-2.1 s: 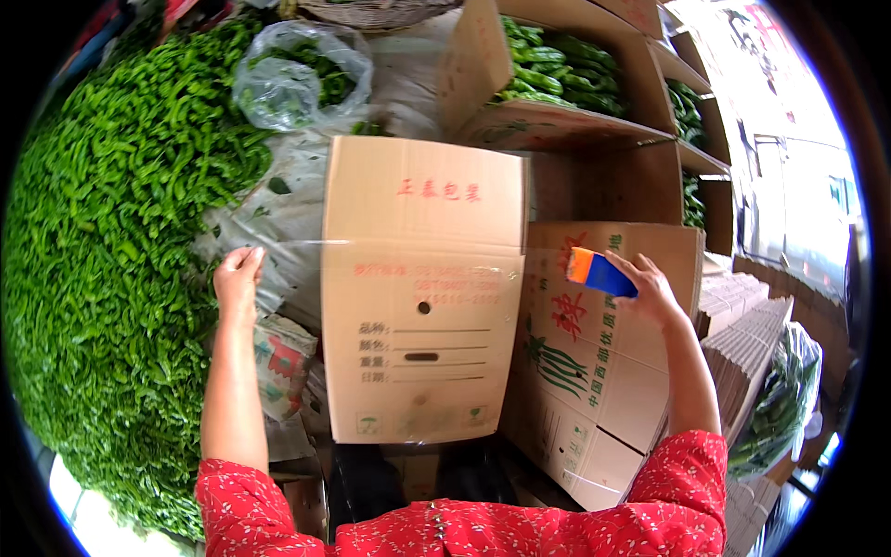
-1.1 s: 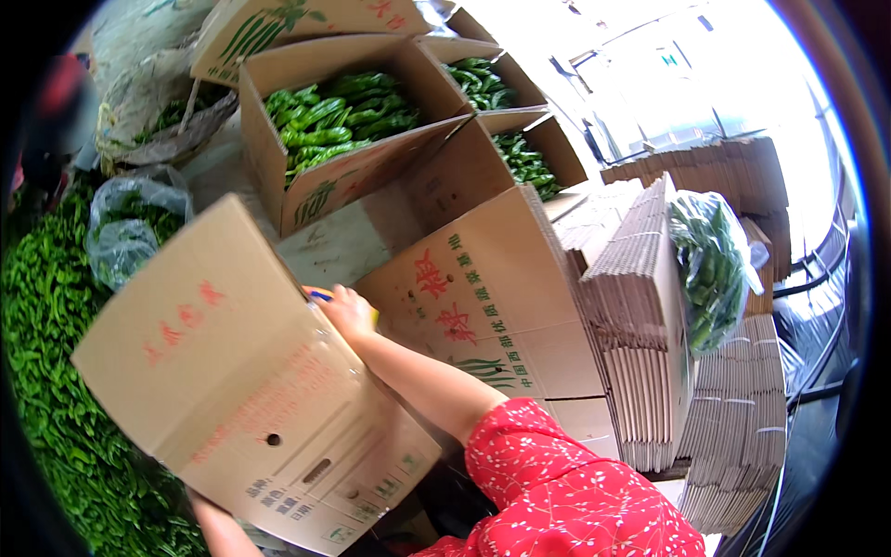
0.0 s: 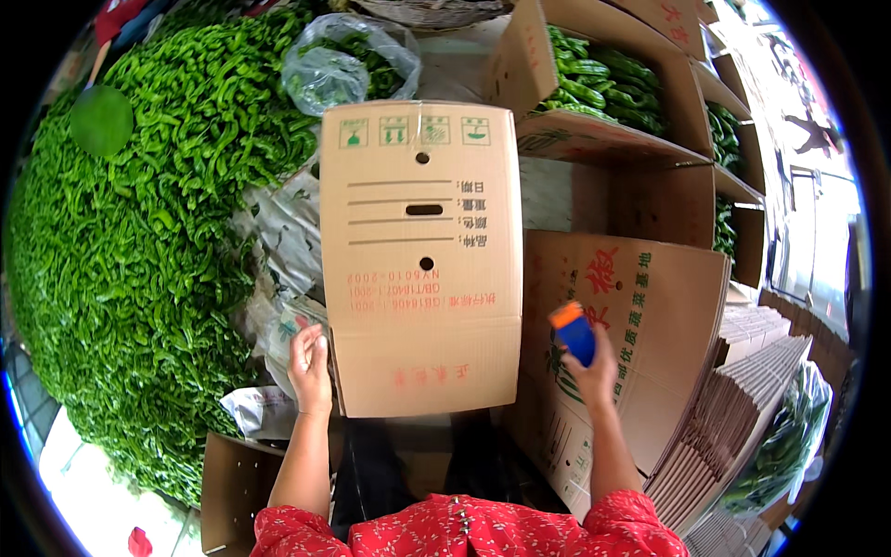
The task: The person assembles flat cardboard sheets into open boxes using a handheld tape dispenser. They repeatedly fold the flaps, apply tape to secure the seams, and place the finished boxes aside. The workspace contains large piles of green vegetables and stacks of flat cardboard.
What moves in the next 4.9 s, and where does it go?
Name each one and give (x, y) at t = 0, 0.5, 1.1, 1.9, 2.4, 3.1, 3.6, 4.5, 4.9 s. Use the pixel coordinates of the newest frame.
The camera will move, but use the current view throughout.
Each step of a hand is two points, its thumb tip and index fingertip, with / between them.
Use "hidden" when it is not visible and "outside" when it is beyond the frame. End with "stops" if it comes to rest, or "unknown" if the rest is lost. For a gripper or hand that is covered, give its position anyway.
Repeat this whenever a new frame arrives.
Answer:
blue and orange tape dispenser: (574, 333) (450, 394) (590, 318) (540, 367) (514, 390) (535, 365) (276, 507) (278, 495) (318, 514)
printed cardboard box: (422, 258) (379, 244) (379, 244) (415, 262) (370, 248) outside hidden outside outside
left hand: (328, 342)/(325, 331) (395, 384)/(412, 380) (287, 315)/(287, 316) (357, 413)/(357, 412) (370, 375)/(368, 353) outside/(186, 524) unknown
right hand: (561, 359)/(588, 326) (487, 423)/(466, 361) (609, 346)/(602, 297) (516, 300)/(520, 310) (512, 392)/(530, 370) (531, 379)/(533, 353) (222, 518)/(209, 503) (274, 502)/(259, 481) (309, 519)/(292, 496)

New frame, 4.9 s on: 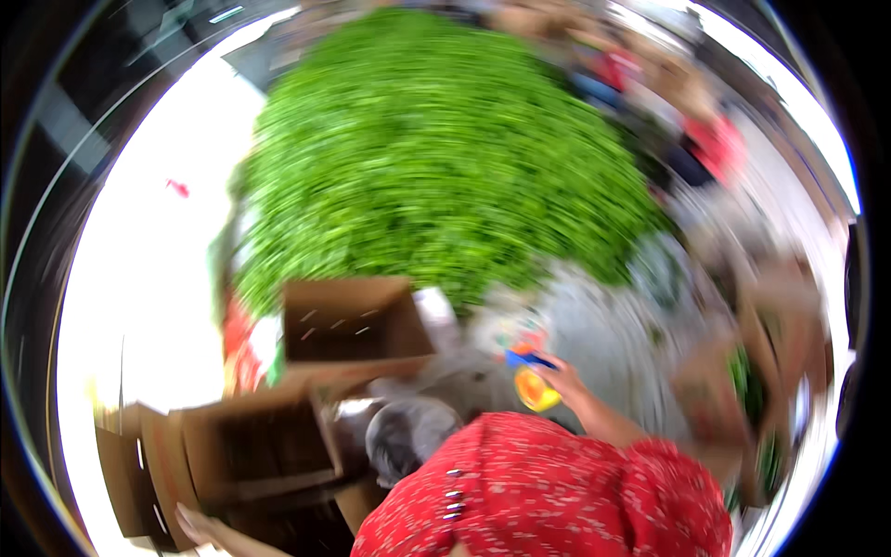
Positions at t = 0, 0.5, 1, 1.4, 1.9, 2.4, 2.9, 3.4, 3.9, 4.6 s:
blue and orange tape dispenser: (532, 376) (579, 499) outside outside (594, 519) (679, 472) (691, 428) (692, 418) (692, 412) (692, 404)
printed cardboard box: (673, 446) (673, 446) (648, 508) (620, 494) (617, 462) (634, 419) (626, 399) (620, 387) (632, 402) (632, 386)
left hand: (173, 512)/(169, 510) (605, 426)/(596, 429) (630, 538)/(643, 545) (590, 519)/(601, 522) (559, 517)/(559, 521) (561, 455)/(558, 450) (566, 447)/(559, 434) (565, 425)/(561, 418) (672, 370)/(662, 361) (653, 299)/(654, 286)
right hand: (535, 369)/(535, 355) (584, 499)/(586, 494) outside outside (586, 503)/(591, 509) (671, 454)/(673, 461) (685, 411)/(688, 415) (686, 405)/(684, 409) (682, 412)/(682, 418) (681, 400)/(682, 408)

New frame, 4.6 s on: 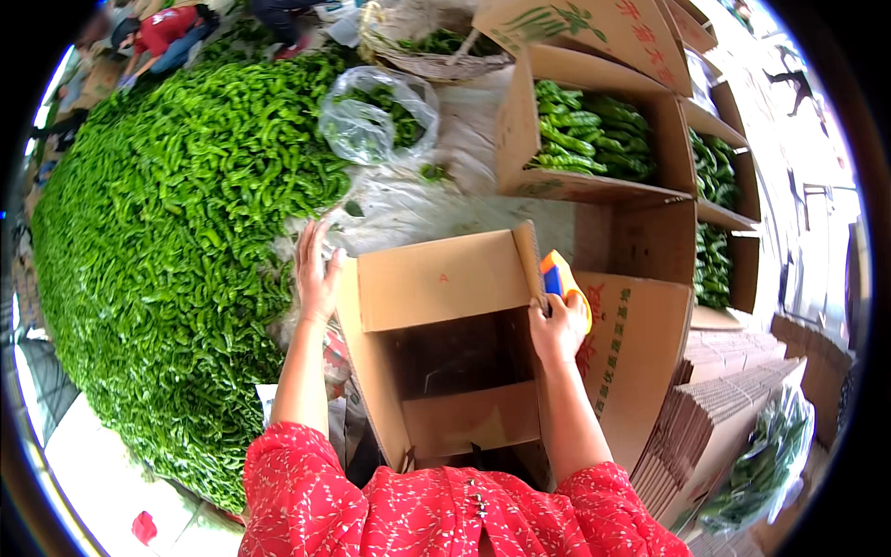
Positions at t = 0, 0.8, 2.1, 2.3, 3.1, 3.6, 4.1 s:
blue and orange tape dispenser: (561, 285) (559, 292) (472, 347) (466, 345) (467, 333) (476, 444) (476, 465)
printed cardboard box: (445, 348) (445, 351) (456, 338) (456, 338) (456, 338) (462, 341) (465, 337)
left hand: (339, 251)/(324, 227) (446, 320)/(446, 293) (459, 294)/(463, 301) (458, 302)/(461, 308) (440, 210)/(432, 200) (474, 254)/(460, 231) (497, 366)/(496, 332)
right hand: (536, 302)/(548, 303) (525, 303)/(540, 305) (473, 381)/(494, 342) (460, 383)/(492, 341) (457, 358)/(472, 327) (465, 467)/(479, 442) (462, 484)/(480, 464)

